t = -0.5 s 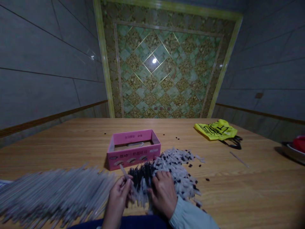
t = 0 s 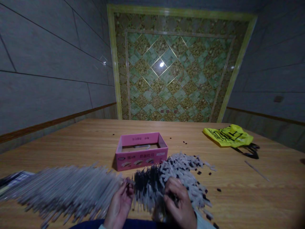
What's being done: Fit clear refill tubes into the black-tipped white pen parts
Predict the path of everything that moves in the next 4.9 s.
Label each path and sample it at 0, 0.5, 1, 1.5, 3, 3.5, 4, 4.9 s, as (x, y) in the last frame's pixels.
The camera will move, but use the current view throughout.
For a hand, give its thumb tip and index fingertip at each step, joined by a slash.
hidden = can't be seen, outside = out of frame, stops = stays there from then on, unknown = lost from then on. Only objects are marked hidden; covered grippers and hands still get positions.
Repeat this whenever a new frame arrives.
translucent pen barrel: (126, 181) (124, 181) (125, 180) (147, 185) (138, 185) (141, 184) stops
left hand: (129, 185)/(128, 180) (125, 183)/(125, 178) (128, 179)/(128, 178) (149, 187)/(149, 182) (138, 183)/(140, 184) (141, 183)/(141, 184) (142, 184)/(142, 184) (142, 186)/(141, 185)
right hand: (166, 194)/(168, 199) (164, 201)/(167, 207) (167, 199)/(168, 204) (163, 189)/(166, 192) (168, 206)/(166, 206) (167, 209)/(166, 207) (168, 212)/(167, 207) (170, 202)/(168, 199)

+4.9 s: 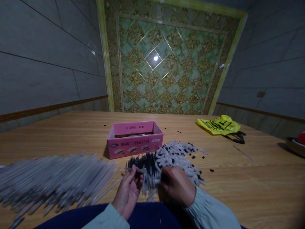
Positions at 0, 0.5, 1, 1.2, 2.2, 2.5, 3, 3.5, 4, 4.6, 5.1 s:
translucent pen barrel: (136, 170) (137, 170) (137, 170) (137, 171) (138, 172) (138, 171) (138, 171) (137, 163) (144, 167) (148, 169) (152, 171)
left hand: (137, 169)/(136, 168) (140, 170)/(139, 170) (142, 170)/(139, 170) (144, 170)/(140, 170) (145, 171)/(142, 169) (144, 171)/(141, 169) (145, 171)/(142, 168) (139, 169)/(140, 162) (145, 172)/(145, 167) (147, 174)/(147, 168) (149, 176)/(151, 172)
right hand: (166, 183)/(164, 181) (158, 176)/(155, 171) (155, 176)/(155, 172) (157, 178)/(155, 174) (157, 174)/(159, 179) (155, 174)/(158, 178) (155, 172)/(159, 183) (171, 167)/(164, 161) (167, 171)/(163, 167) (169, 163)/(163, 157) (166, 162)/(163, 164)

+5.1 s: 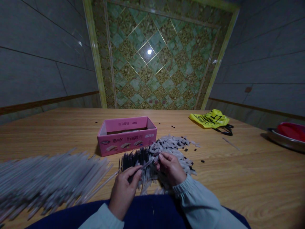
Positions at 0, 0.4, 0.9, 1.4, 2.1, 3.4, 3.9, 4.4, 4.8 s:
translucent pen barrel: (145, 165) (146, 166) (146, 168) (146, 169) (135, 129) hidden hidden hidden hidden
left hand: (142, 170)/(144, 166) (142, 171)/(144, 168) (140, 173)/(144, 169) (139, 174)/(143, 171) (122, 167)/(118, 166) (111, 165)/(113, 164) (127, 162)/(127, 162) (129, 166)/(130, 160) (125, 165)/(125, 161)
right hand: (158, 155)/(156, 158) (158, 155)/(156, 157) (154, 164)/(153, 162) (152, 163)/(152, 162) (148, 124)/(147, 122) (156, 178)/(157, 180) (150, 178)/(149, 179) (146, 181)/(148, 181) (168, 170)/(167, 169)

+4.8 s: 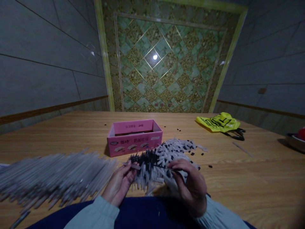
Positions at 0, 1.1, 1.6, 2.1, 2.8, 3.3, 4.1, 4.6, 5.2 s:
translucent pen barrel: (132, 165) (137, 167) (136, 164) (136, 165) (137, 165) (138, 167) (140, 169) (140, 170) (142, 172)
left hand: (132, 165)/(132, 162) (138, 166)/(137, 165) (134, 164)/(135, 161) (136, 165)/(136, 163) (137, 166)/(137, 163) (139, 165)/(141, 165) (144, 166)/(142, 167) (146, 167)/(140, 168) (149, 170)/(141, 170)
right hand: (173, 172)/(172, 170) (174, 175)/(174, 172) (167, 167)/(166, 166) (174, 183)/(170, 183) (174, 182)/(172, 185) (158, 174)/(159, 169) (158, 177)/(160, 172) (159, 178)/(158, 175) (159, 175)/(161, 181)

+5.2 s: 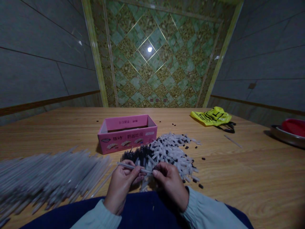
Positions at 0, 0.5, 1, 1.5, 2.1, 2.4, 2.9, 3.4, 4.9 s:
translucent pen barrel: (135, 169) (134, 167) (133, 166) (135, 168) (135, 168) (131, 164) (129, 164) (137, 160) (145, 164)
left hand: (143, 166)/(135, 166) (141, 165)/(133, 165) (141, 165)/(133, 164) (143, 166)/(134, 165) (143, 166)/(134, 164) (135, 162)/(133, 158) (133, 162)/(135, 158) (137, 163)/(140, 161) (138, 168)/(142, 164)
right hand: (153, 171)/(156, 177) (152, 169)/(155, 172) (151, 174)/(153, 174) (154, 169)/(157, 180) (154, 168)/(158, 183) (160, 163)/(163, 169) (167, 164)/(163, 162) (164, 164)/(162, 162) (161, 162)/(156, 159)

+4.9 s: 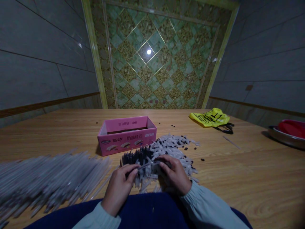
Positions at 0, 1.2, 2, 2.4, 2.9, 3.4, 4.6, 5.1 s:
translucent pen barrel: (145, 165) (149, 170) (149, 172) (148, 139) (128, 129) hidden hidden hidden
left hand: (138, 169)/(142, 165) (140, 172)/(145, 169) (137, 176)/(145, 171) (128, 160)/(124, 147) (134, 169)/(139, 166) (132, 167)/(138, 163) unknown
right hand: (161, 163)/(155, 160) (158, 168)/(155, 166) (158, 171)/(156, 168) (162, 141)/(160, 140) (135, 126)/(133, 126) (135, 193)/(135, 215) unknown

